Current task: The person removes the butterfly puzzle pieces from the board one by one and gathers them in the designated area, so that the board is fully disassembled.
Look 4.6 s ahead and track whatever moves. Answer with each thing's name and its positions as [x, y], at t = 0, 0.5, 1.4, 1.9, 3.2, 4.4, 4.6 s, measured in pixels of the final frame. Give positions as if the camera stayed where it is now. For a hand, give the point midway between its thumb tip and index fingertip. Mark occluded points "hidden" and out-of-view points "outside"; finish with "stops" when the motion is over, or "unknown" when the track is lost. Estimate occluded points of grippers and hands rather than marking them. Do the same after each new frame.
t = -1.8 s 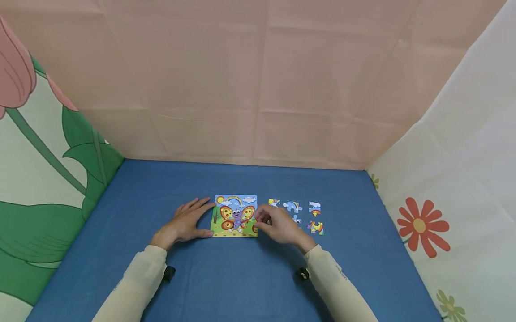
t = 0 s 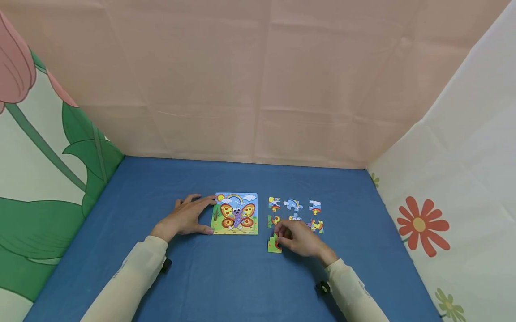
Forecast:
right hand: [272, 238] [270, 238] [263, 231] [246, 224] [228, 223] stops

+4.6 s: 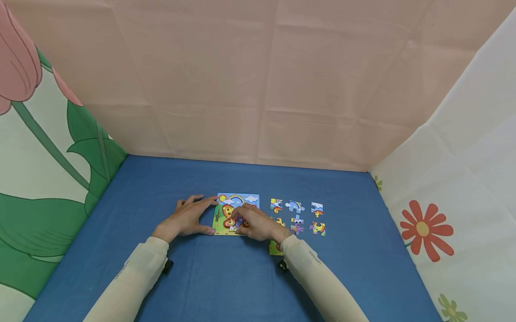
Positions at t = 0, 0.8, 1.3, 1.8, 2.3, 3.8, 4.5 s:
purple butterfly body puzzle piece: [235, 224] [236, 225] [236, 225] [239, 224] [256, 223] [298, 247] [297, 248]
right hand: [230, 225] [232, 225] [233, 224] [236, 224] [252, 225] [298, 246] [297, 246]

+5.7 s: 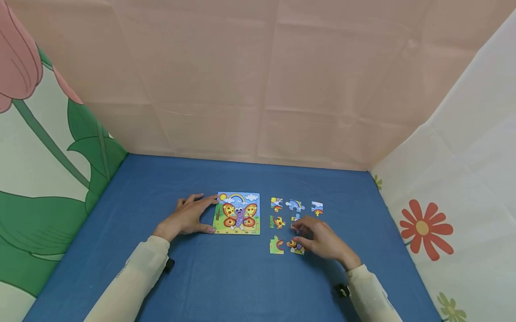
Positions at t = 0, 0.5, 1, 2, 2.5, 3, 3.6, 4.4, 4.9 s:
orange butterfly wing puzzle piece: [251, 225] [251, 225] [251, 225] [251, 224] [250, 224] [251, 224] [253, 222] [274, 225] [293, 232]
right hand: [289, 234] [267, 220] [249, 219] [244, 222] [244, 221] [245, 220] [250, 216] [271, 220] [290, 228]

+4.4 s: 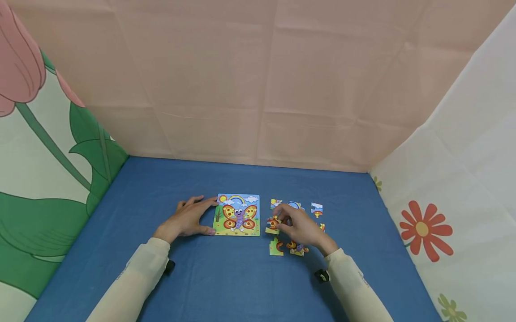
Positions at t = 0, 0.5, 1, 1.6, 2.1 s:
orange butterfly wing puzzle piece: [273, 226] [292, 234] [312, 243] [323, 250] [322, 249]
right hand: [270, 221] [290, 230] [309, 238] [321, 246] [318, 244]

